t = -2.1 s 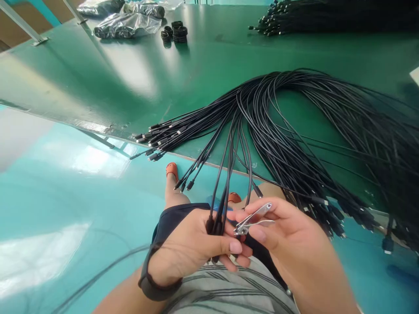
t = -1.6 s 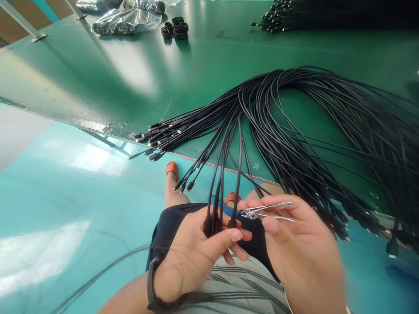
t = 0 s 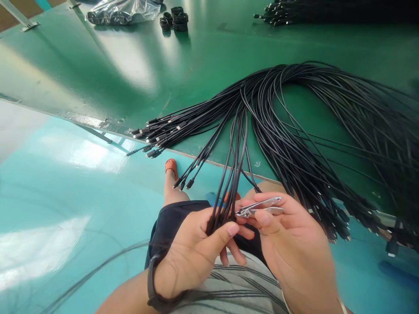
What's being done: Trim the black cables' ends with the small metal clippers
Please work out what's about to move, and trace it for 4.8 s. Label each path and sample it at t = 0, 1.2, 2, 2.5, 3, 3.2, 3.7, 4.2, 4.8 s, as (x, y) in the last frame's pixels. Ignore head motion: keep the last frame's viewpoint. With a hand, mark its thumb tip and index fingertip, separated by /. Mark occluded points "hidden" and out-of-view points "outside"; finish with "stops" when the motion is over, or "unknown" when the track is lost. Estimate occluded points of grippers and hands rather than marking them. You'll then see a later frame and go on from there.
small metal clippers: (257, 208) (258, 212) (265, 213) (269, 213) (303, 200) (299, 195) (279, 213) (279, 216) (277, 208)
bunch of black cables: (228, 188) (232, 189) (243, 199) (241, 198) (237, 192) (241, 193) (229, 187) (230, 186) (235, 188)
left hand: (241, 221)/(246, 223) (247, 224)/(248, 236) (252, 248)/(262, 239) (257, 243)/(259, 240) (247, 218)/(263, 231) (269, 238)/(270, 242) (261, 221)/(247, 223) (262, 221)/(249, 224) (268, 228)/(253, 234)

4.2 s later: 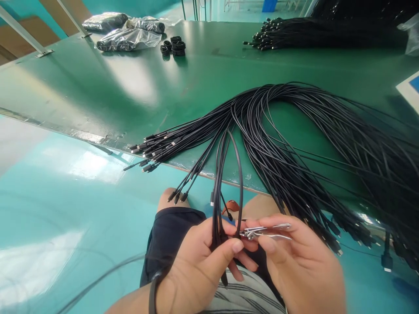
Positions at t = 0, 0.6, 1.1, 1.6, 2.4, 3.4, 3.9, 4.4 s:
small metal clippers: (263, 231) (263, 223) (261, 224) (264, 231) (247, 213) (334, 133) (350, 134) (276, 229)
left hand: (248, 237)/(238, 239) (253, 244)/(242, 250) (247, 240)/(249, 250) (248, 239)/(248, 249) unknown
right hand: (261, 229)/(260, 226) (262, 222)/(262, 218) (263, 223)/(259, 216) (263, 226)/(262, 225) (247, 214)/(247, 211) (323, 145)/(333, 147) (345, 144)/(334, 143) (286, 240)/(266, 221)

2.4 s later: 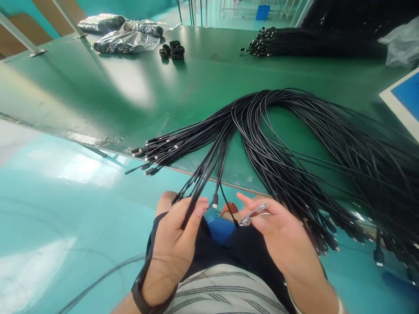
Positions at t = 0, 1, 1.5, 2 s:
small metal clippers: (253, 215) (330, 138) (345, 139) (284, 228)
right hand: (252, 215)/(252, 212) (321, 148)/(331, 150) (341, 148)/(331, 147) (295, 239)/(273, 222)

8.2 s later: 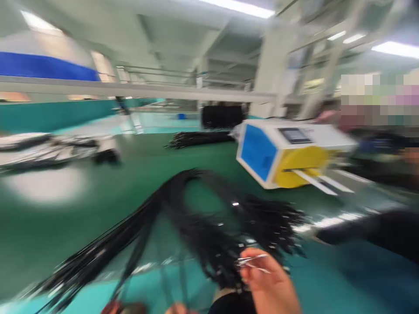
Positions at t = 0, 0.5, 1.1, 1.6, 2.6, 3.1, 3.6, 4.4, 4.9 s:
small metal clippers: (252, 261) (213, 289) (193, 285) (189, 289) (184, 287) (200, 277) (218, 259) (222, 262) (228, 272)
single black cable: hidden (167, 288) (152, 280) (149, 282) (158, 274) (182, 272) (157, 269) (131, 283) (133, 277)
single black cable: hidden (186, 278) (177, 263) (187, 258) (177, 260) (189, 245) hidden hidden hidden
right hand: (250, 270)/(247, 253) (211, 293)/(207, 283) (193, 293)/(190, 283) (186, 296)/(184, 286) (182, 287)/(179, 290) (194, 291)/(192, 279) (215, 265)/(214, 255) (217, 261)/(219, 255) (224, 268)/(225, 263)

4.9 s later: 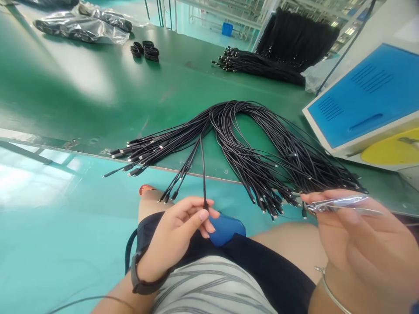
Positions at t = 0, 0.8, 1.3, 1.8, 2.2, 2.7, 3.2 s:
small metal clippers: (336, 205) (394, 181) (398, 153) (317, 162) (268, 160) (266, 159) (263, 165)
single black cable: (204, 173) (212, 159) (218, 148) (216, 155) (229, 146) (229, 151) (227, 158)
right hand: (333, 200)/(330, 196) (395, 181)/(390, 177) (396, 151)/(387, 142) (310, 165)/(310, 159) (268, 162)/(261, 157) (265, 163)/(264, 156) (262, 166)/(257, 163)

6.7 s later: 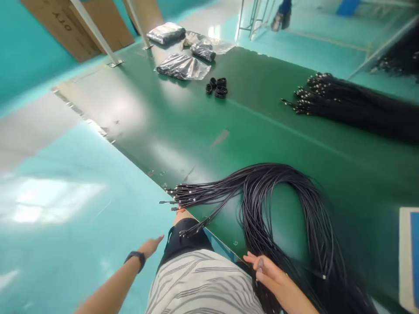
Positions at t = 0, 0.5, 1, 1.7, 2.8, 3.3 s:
small metal clippers: (260, 265) (257, 268) (259, 276) (254, 280) (235, 270) (237, 275)
small bunch of black cables: (211, 215) (211, 215) (211, 215) (211, 215) (224, 241) (224, 245)
right hand: (256, 271)/(255, 276) (257, 271)/(255, 272) (258, 280)/(252, 260) (250, 284)/(249, 283) (234, 271)/(235, 263) (236, 275)/(236, 270)

